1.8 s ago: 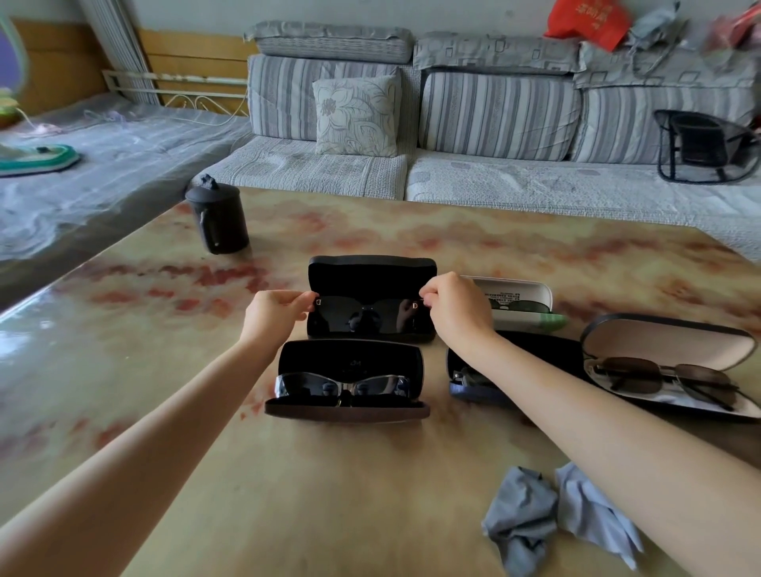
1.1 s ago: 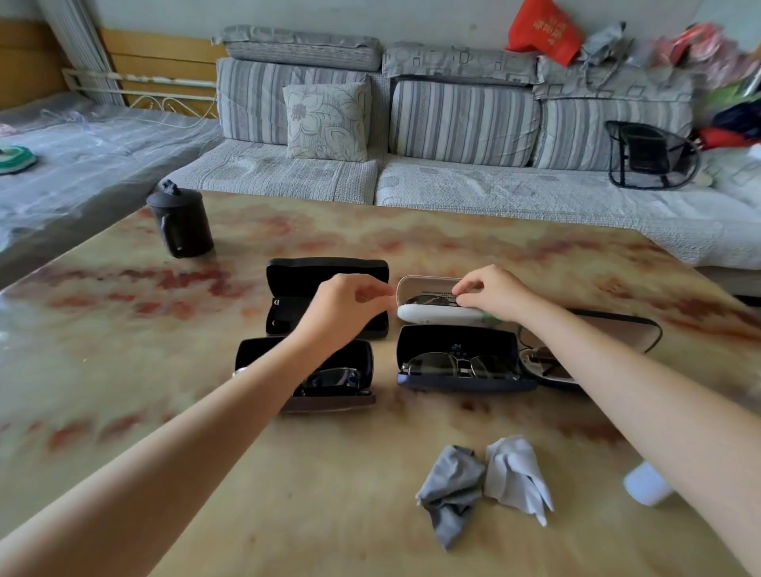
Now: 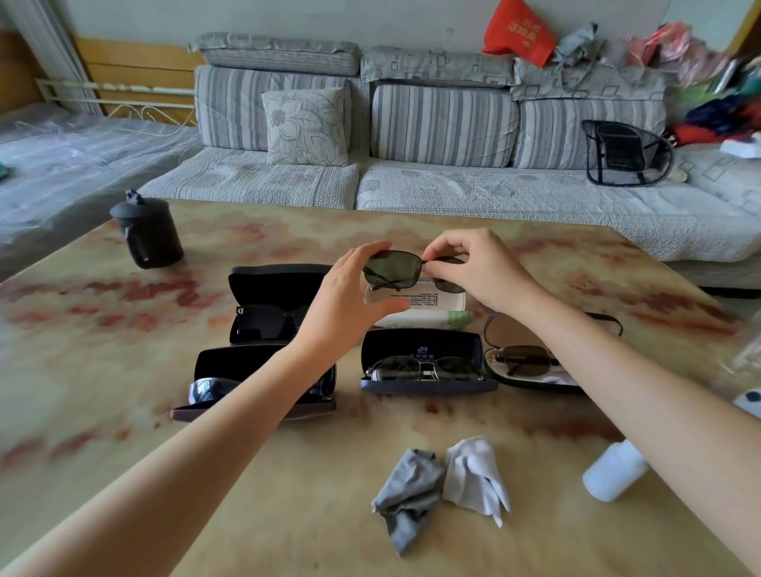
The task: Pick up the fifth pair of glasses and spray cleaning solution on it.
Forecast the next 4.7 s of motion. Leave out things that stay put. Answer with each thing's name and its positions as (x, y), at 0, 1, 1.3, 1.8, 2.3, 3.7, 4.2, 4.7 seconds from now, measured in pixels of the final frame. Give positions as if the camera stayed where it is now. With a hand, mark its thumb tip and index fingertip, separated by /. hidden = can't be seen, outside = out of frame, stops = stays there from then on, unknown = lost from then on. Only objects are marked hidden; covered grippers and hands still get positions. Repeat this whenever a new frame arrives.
metal-framed sunglasses with green lenses: (423, 270) (445, 280) (422, 308) (398, 420) (405, 436) (439, 479) (448, 495) (459, 515)
small white spray bottle: (616, 470) (616, 470) (616, 470) (616, 470) (616, 470) (667, 523) (593, 493) (584, 473)
left hand: (405, 301)/(389, 242) (431, 355)/(388, 240) (384, 404)/(349, 276) (377, 399)/(397, 413) (392, 423)/(416, 433) (415, 477)/(442, 472) (431, 487)/(447, 484) (453, 510)/(464, 505)
right hand: (423, 269)/(422, 265) (557, 253)/(515, 257) (579, 276)/(526, 267) (510, 301)/(461, 312) (475, 333)/(449, 328) (663, 446)/(561, 363) (533, 475)/(513, 409) (533, 459)/(507, 389)

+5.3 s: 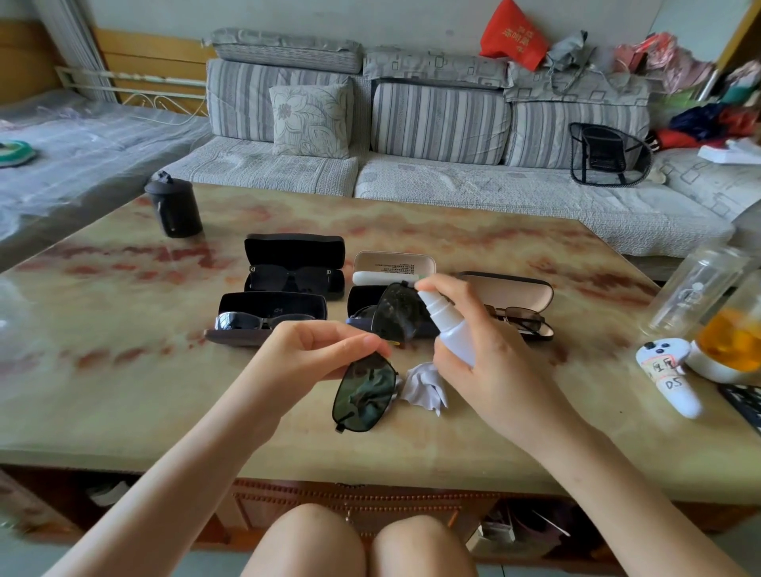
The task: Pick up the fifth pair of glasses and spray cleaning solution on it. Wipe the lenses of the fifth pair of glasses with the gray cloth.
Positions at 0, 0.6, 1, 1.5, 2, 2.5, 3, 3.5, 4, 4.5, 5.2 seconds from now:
metal-framed sunglasses with green lenses: (384, 347) (388, 341) (396, 332) (399, 328) (373, 312) (347, 308) (334, 312) (337, 312) (340, 317) (343, 315) (351, 313)
small white spray bottle: (452, 330) (442, 367) (432, 380) (451, 385) (508, 374) (498, 372) stops
dark gray cleaning cloth: (372, 394) (372, 394) (372, 394) (372, 394) (372, 394) (372, 394) (369, 401) (385, 392) (390, 388) (398, 382) (408, 349)
left hand: (378, 338)/(391, 349) (381, 330)/(398, 343) (393, 321)/(403, 338) (391, 318)/(407, 330) (363, 304)/(381, 316) (337, 301)/(357, 310) (325, 304)/(344, 313) (328, 303)/(344, 313) (330, 308)/(349, 318) (333, 307)/(352, 317) (340, 305)/(361, 315)
right hand: (437, 344)/(416, 291) (417, 383)/(397, 316) (410, 396)/(389, 329) (422, 396)/(412, 337) (504, 375)/(511, 323) (464, 361)/(463, 339) (372, 383)/(374, 387) (411, 368)/(410, 378) (417, 368)/(413, 374) (425, 354)/(424, 352) (422, 307)/(421, 315)

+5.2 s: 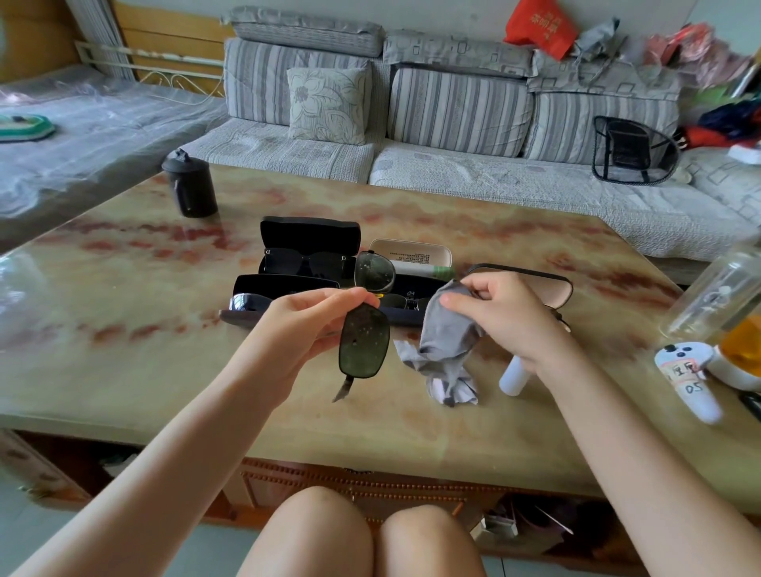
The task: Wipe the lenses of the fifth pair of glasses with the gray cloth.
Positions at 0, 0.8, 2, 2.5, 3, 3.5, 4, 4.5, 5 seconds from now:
metal-framed sunglasses with green lenses: (370, 299) (382, 302) (397, 302) (401, 309) (399, 309) (392, 316) (386, 313) (404, 312) (393, 317)
dark gray cleaning cloth: (442, 335) (420, 338) (381, 373) (392, 370) (408, 366) (394, 371) (395, 375) (401, 365) (399, 376)
left hand: (360, 290)/(380, 301) (374, 297)/(388, 301) (382, 308)/(405, 309) (372, 335)/(384, 345) (376, 323)/(400, 320) (380, 324)/(385, 326) (383, 320)/(400, 325) (373, 340)/(384, 322) (394, 345)/(421, 351)
right hand: (440, 297)/(440, 305) (427, 291)/(422, 302) (385, 339)/(375, 336) (413, 329)/(391, 347) (397, 337)/(396, 344) (395, 337)/(375, 348) (381, 355)/(376, 366) (405, 341)/(393, 338) (399, 323)/(390, 351)

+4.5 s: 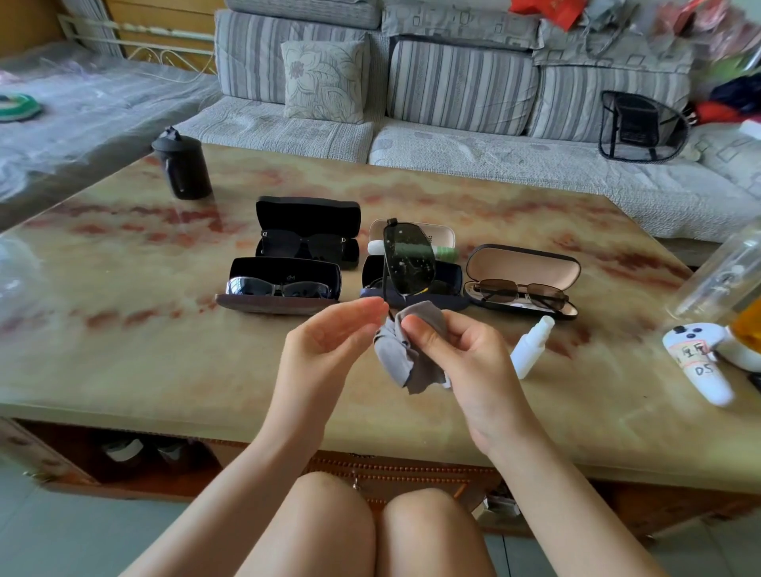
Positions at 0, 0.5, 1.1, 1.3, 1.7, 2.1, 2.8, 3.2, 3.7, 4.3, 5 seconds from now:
metal-framed sunglasses with green lenses: (408, 294) (397, 300) (400, 298) (405, 305) (402, 300) (398, 288) (395, 287) (395, 304) (409, 329) (424, 327) (420, 323)
dark gray cleaning cloth: (413, 351) (411, 364) (404, 362) (408, 367) (414, 360) (424, 371) (405, 362) (455, 338) (424, 312) (431, 315) (425, 321)
left hand: (376, 324)/(386, 305) (398, 329)/(426, 335) (394, 314)/(418, 301) (398, 318)/(423, 310) (397, 311)/(424, 303) (392, 296)/(417, 291) (387, 290)/(414, 296) (384, 301)/(409, 306) (405, 325)/(418, 332) (417, 331)/(419, 318) (405, 322)/(415, 313)
right hand: (410, 324)/(396, 321) (403, 305)/(394, 335) (406, 329)/(388, 342) (397, 353)/(395, 348) (419, 312)/(394, 347) (398, 376)/(397, 337) (391, 359)/(384, 331) (472, 310)/(441, 314) (404, 310)/(395, 289) (420, 297)/(412, 290) (418, 304)/(413, 298)

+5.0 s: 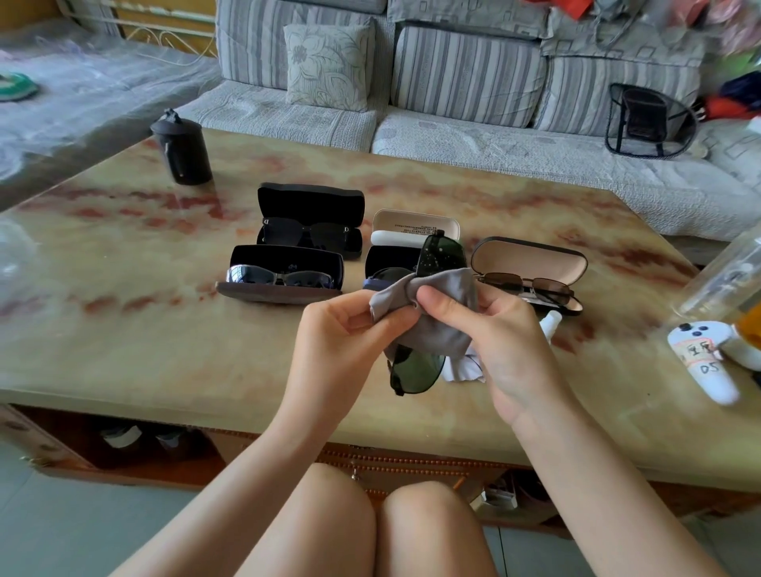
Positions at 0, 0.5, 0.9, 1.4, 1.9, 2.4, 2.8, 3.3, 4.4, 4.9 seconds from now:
metal-framed sunglasses with green lenses: (427, 315) (424, 313) (441, 319) (436, 314) (436, 319) (424, 326) (430, 329) (418, 319) (413, 299) (397, 297)
dark gray cleaning cloth: (433, 313) (423, 319) (437, 311) (459, 306) (450, 302) (452, 283) (449, 299) (456, 287) (462, 322) (524, 275)
left hand: (411, 314)/(423, 305) (395, 307)/(417, 308) (386, 298)/(379, 277) (422, 308)/(419, 300) (425, 322)/(432, 332) (422, 321)/(427, 327) (422, 326)/(428, 330) (411, 318)/(417, 319) (413, 343)/(396, 279) (373, 328)/(385, 276)
right hand: (426, 296)/(420, 290) (435, 302)/(416, 293) (446, 286)/(433, 287) (461, 287)/(443, 277) (428, 297)/(420, 284) (443, 250)/(436, 257) (429, 272)/(429, 274) (465, 255)/(447, 269) (457, 302)/(446, 293) (541, 253)/(508, 253)

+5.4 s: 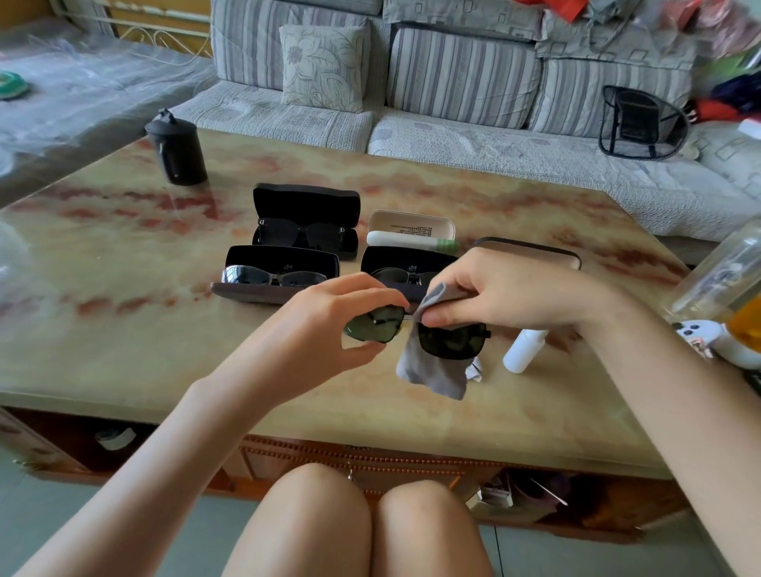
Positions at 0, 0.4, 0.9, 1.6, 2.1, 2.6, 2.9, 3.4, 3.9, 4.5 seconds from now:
metal-framed sunglasses with green lenses: (411, 325) (415, 320) (416, 321) (406, 319) (405, 326) (398, 314) (375, 297) (362, 271) (379, 276) (362, 292)
dark gray cleaning cloth: (432, 351) (444, 346) (457, 350) (459, 329) (462, 346) (470, 298) (491, 288) (441, 357) stops
left hand: (382, 342)/(407, 300) (385, 337)/(408, 290) (389, 340)/(406, 290) (374, 340)/(393, 289) (380, 343)/(397, 298) (370, 337)/(388, 290) (353, 328)/(364, 277) (355, 304)/(350, 257) (368, 309)/(366, 259) (351, 280)/(368, 302)
right hand: (417, 319)/(420, 330) (465, 324)/(442, 322) (488, 350)/(450, 320) (468, 317)/(443, 308) (471, 352)/(448, 319) (471, 282)/(460, 287) (488, 279)/(470, 279) (440, 306)/(440, 292) (452, 244)/(433, 243) (425, 237)/(403, 242)

